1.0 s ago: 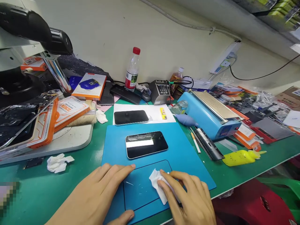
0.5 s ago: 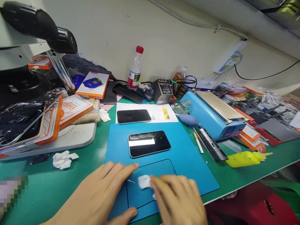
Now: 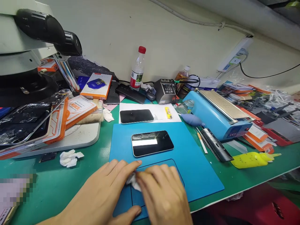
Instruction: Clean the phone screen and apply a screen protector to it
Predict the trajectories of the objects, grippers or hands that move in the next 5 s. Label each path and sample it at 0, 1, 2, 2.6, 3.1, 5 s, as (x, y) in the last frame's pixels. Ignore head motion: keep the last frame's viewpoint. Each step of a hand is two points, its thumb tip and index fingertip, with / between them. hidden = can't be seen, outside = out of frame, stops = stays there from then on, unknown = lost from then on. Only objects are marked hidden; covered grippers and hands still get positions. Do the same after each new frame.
white cleaning cloth: (134, 181) (140, 171) (174, 169) (162, 176) (145, 180) hidden
left hand: (128, 195)/(141, 165) (128, 195)/(140, 153) (129, 192)/(140, 157) (130, 191)/(142, 158) stops
right hand: (146, 175)/(140, 178) (144, 169)/(142, 173) (181, 165)/(177, 167) (168, 177)/(164, 176) (157, 179)/(153, 178) unknown

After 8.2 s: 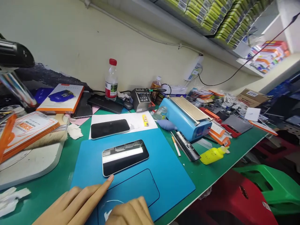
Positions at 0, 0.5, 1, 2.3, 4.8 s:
white cleaning cloth: hidden (191, 174) (200, 177) stops
black-rimmed glass screen protector: (129, 196) (129, 196) (131, 192) (134, 167) (133, 166)

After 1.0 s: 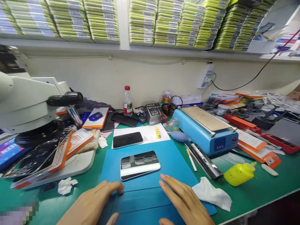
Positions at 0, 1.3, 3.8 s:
black-rimmed glass screen protector: (142, 199) (145, 176) (144, 175)
right hand: (161, 214)/(160, 181) (160, 153)/(154, 161) unknown

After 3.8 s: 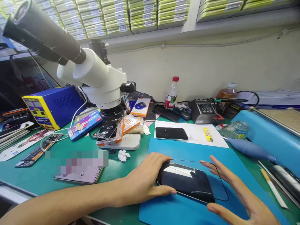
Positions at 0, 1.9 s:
left hand: (177, 194)/(174, 160) (92, 171)/(105, 162)

